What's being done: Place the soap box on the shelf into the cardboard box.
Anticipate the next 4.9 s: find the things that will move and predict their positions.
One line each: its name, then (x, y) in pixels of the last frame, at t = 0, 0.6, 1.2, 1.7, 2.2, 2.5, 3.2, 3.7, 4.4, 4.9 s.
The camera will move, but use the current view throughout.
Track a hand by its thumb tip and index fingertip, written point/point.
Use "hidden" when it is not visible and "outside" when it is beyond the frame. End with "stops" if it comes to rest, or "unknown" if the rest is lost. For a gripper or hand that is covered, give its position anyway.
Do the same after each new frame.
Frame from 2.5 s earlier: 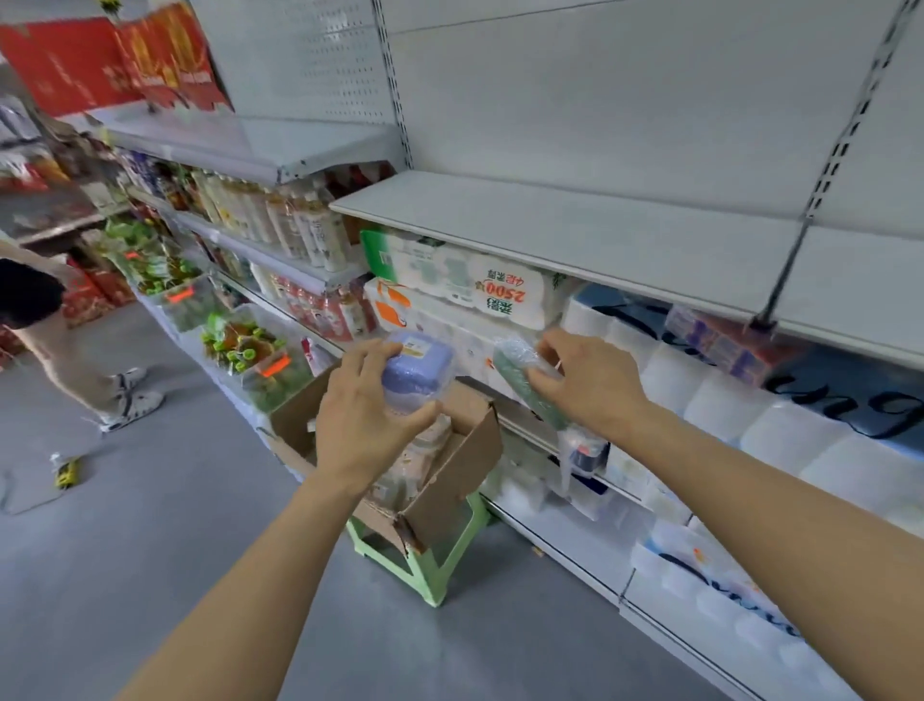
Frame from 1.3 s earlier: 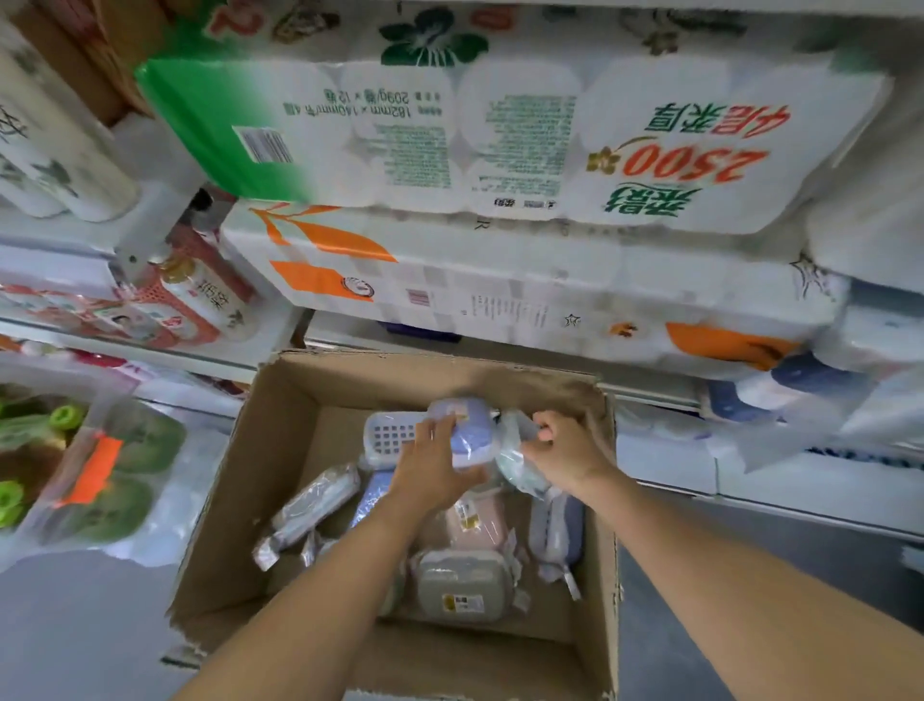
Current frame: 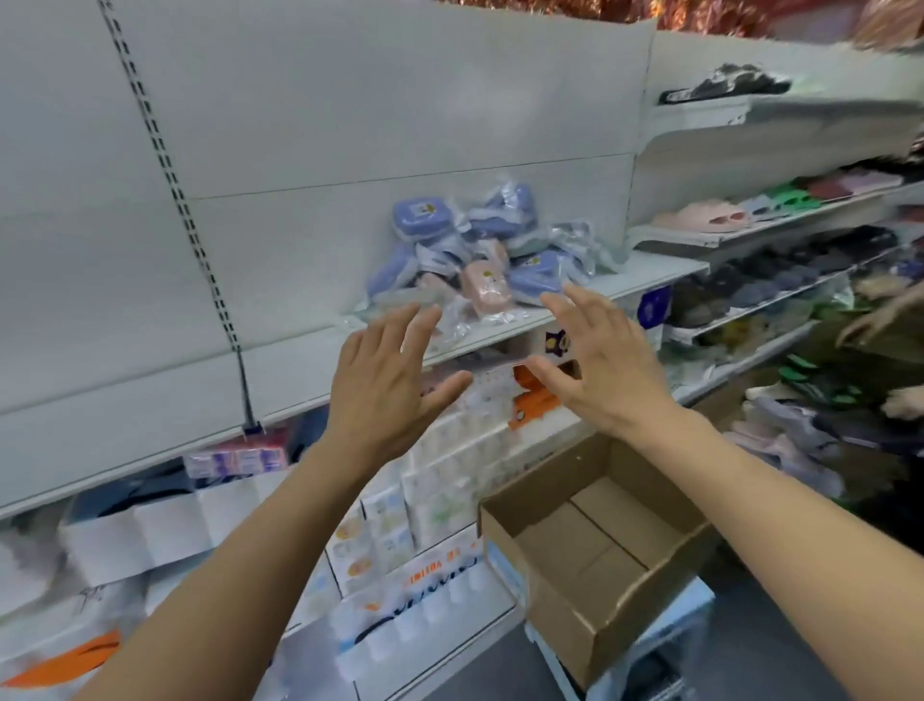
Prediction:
blue soap box: hidden (573, 240) (573, 240) (580, 244) (596, 200) (582, 218) (355, 527) outside outside outside
green soap box: hidden (608, 255) (608, 255) (606, 243) (640, 203) (638, 202) (439, 403) outside outside outside
left hand: (465, 370)/(432, 317) (641, 258)/(607, 233) (628, 229)/(608, 207) (595, 227)/(567, 223) (617, 201)/(592, 187) (613, 229)/(587, 201) (428, 535)/(338, 497) outside unknown
right hand: (532, 354)/(547, 292) (689, 258)/(692, 219) (656, 244)/(649, 220) (598, 247)/(601, 234) (631, 214)/(632, 195) (626, 225)/(619, 191) (441, 456)/(406, 353) outside outside outside

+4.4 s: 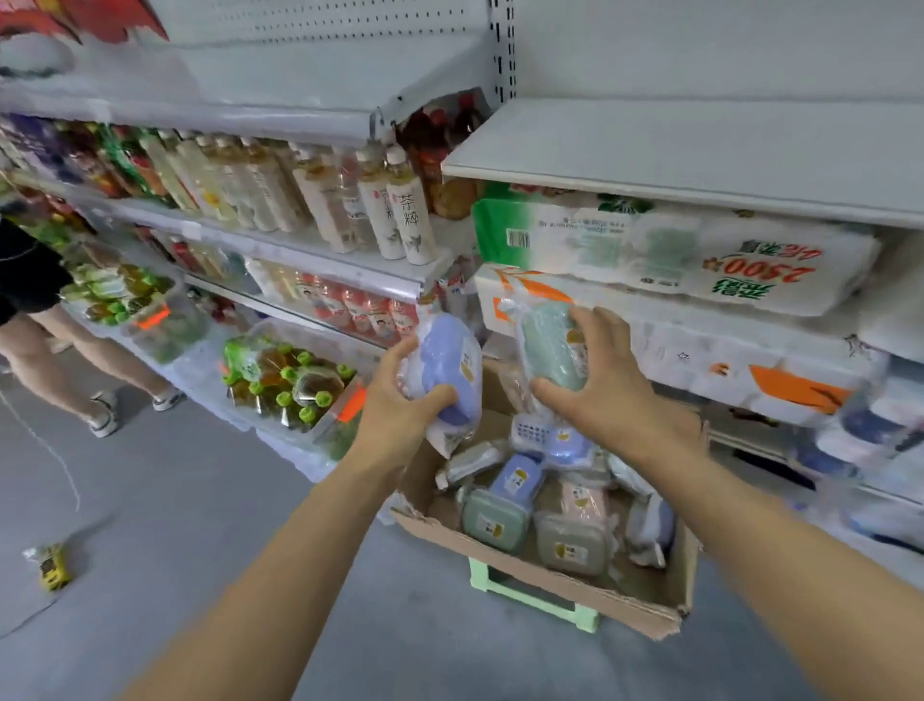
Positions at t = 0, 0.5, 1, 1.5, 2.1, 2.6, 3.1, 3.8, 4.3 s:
blue soap box: (448, 371) (473, 397) (480, 416) hidden hidden hidden hidden hidden hidden
green soap box: (553, 347) (517, 408) (513, 421) stops
left hand: (450, 386)/(420, 335) (477, 410)/(457, 383) (482, 429)/(478, 401) (507, 351)/(512, 305) outside unknown
right hand: (532, 382)/(570, 309) (503, 409)/(527, 397) (494, 426)/(513, 411) (549, 372)/(581, 336) outside unknown

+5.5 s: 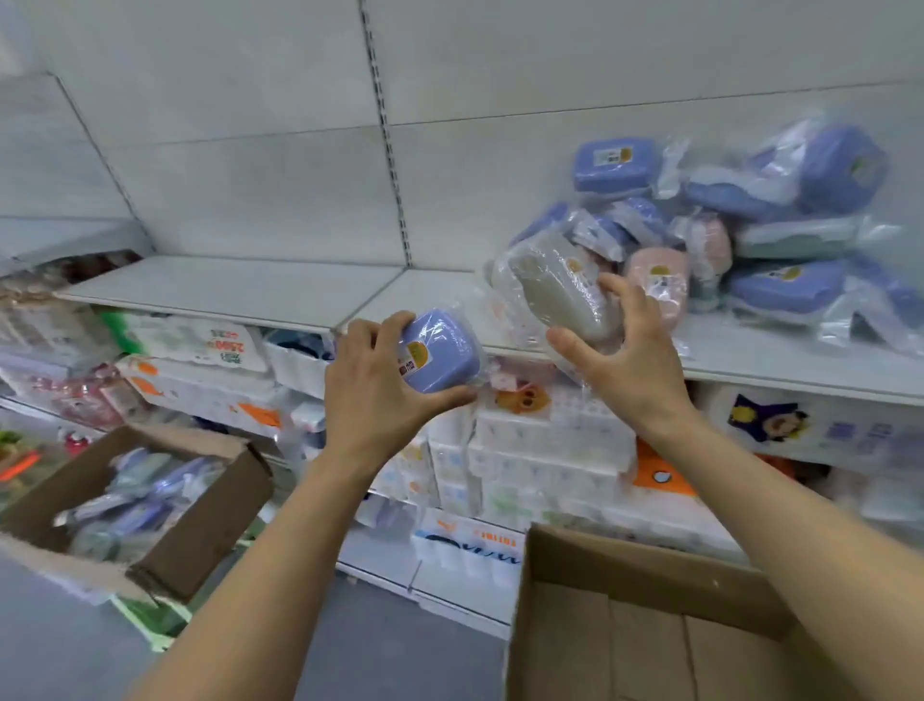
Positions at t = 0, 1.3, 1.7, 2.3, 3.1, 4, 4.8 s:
blue soap box: (437, 351) (57, 405) (90, 468) (70, 504) stops
gray soap box: (560, 289) (142, 386) (162, 486) (150, 534) stops
blue soap box: (541, 227) (541, 227) (541, 227) (541, 227) (541, 227) (541, 227) (476, 206)
gray soap box: (516, 277) (516, 277) (516, 277) (516, 277) (516, 277) (516, 277) (503, 245)
left hand: (474, 393)/(413, 316) (75, 415)/(54, 400) (93, 471)/(98, 468) (109, 482)/(130, 457) (89, 394)/(136, 360) (467, 234)/(480, 205) (473, 235)/(475, 184)
right hand: (552, 330)/(598, 276) (106, 390)/(149, 374) (123, 469)/(174, 465) (124, 485)/(158, 480) (139, 415)/(181, 387) (464, 279)/(503, 231) (481, 257)/(516, 223)

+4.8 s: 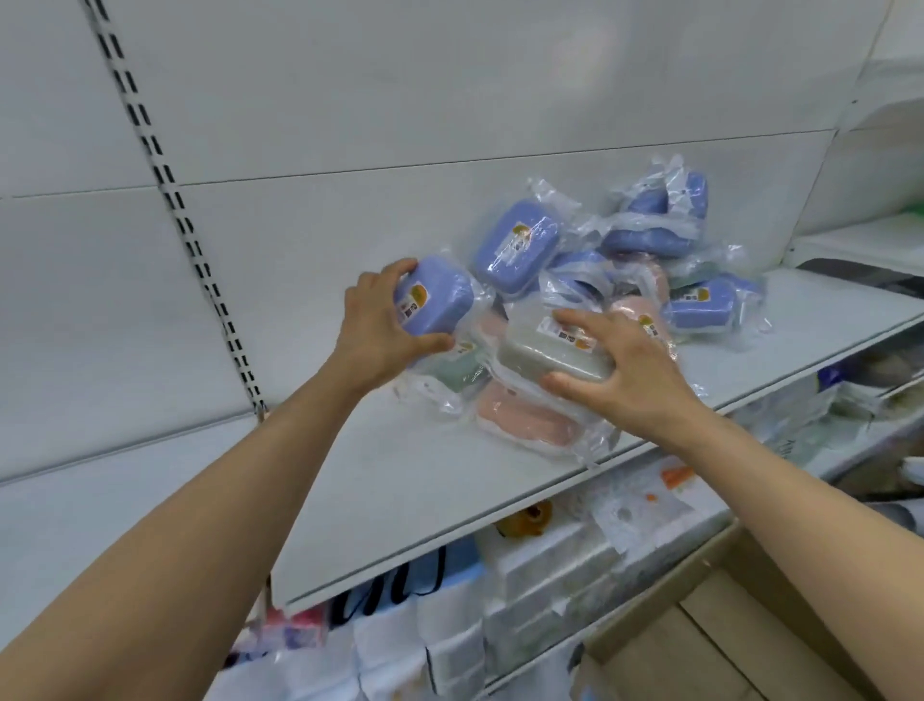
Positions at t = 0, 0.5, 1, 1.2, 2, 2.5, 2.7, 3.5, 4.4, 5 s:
blue soap box: (432, 296) (236, 524) outside outside outside stops
gray soap box: (553, 347) (439, 474) outside outside outside stops
pink soap box: (528, 416) (528, 416) (528, 416) (528, 416) (528, 416) (528, 416) (528, 416) (550, 400) (352, 472) hidden
pink soap box: hidden (546, 340) (546, 340) (546, 340) (546, 340) (546, 340) (546, 340) (548, 342) (425, 368) outside
left hand: (454, 340)/(415, 265) (291, 581)/(176, 481) outside outside outside outside (237, 620)/(191, 507) (581, 425)/(499, 368) (406, 487)/(278, 401) unknown
right hand: (546, 375)/(555, 313) (426, 534)/(443, 440) outside outside outside outside/(49, 673) (329, 554)/(326, 485) (551, 369)/(574, 326) (438, 406)/(435, 344) outside

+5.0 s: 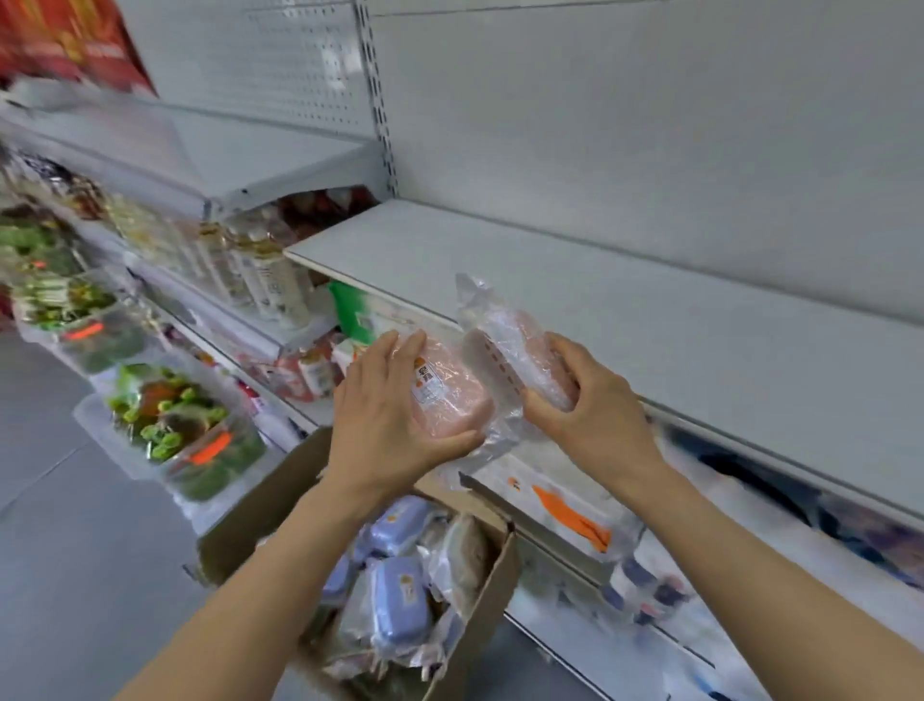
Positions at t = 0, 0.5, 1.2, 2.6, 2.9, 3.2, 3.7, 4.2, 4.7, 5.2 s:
pink soap box: (445, 390) (309, 504) (290, 525) stops
pink soap box: (520, 358) (353, 457) hidden hidden hidden hidden hidden (366, 496) stops
blue soap box: hidden hidden hidden outside outside outside outside (476, 322) (273, 487) (262, 527)
blue soap box: hidden hidden hidden hidden outside outside outside (628, 372) (337, 519) (320, 551)
left hand: (480, 429)/(417, 332) (321, 499)/(280, 469) (385, 459)/(375, 421) outside outside outside outside (510, 350)/(454, 281) (281, 484)/(252, 471) (267, 555)/(255, 514)
right hand: (521, 395)/(538, 340) (344, 472)/(368, 453) (417, 470)/(423, 434) unknown

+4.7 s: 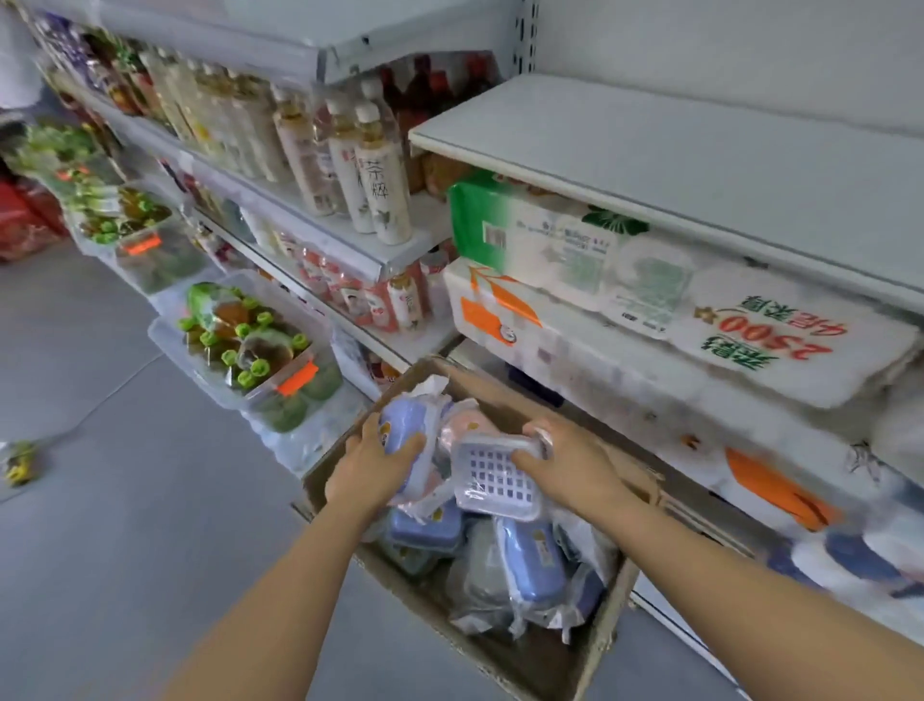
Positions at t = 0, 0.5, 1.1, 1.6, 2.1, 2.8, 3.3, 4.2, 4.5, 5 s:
blue soap box: (404, 431) (374, 468) stops
blue soap box: (498, 476) (443, 499) (468, 527) stops
green soap box: outside outside outside outside outside outside hidden (550, 398) (472, 436) (489, 444)
blue soap box: hidden hidden hidden hidden hidden hidden hidden (756, 411) (575, 464) (540, 466)
left hand: (421, 429)/(377, 410) (384, 499)/(366, 455) (531, 469)/(490, 408) unknown
right hand: (514, 451)/(520, 442) (444, 567)/(442, 532) (595, 503)/(582, 447) unknown

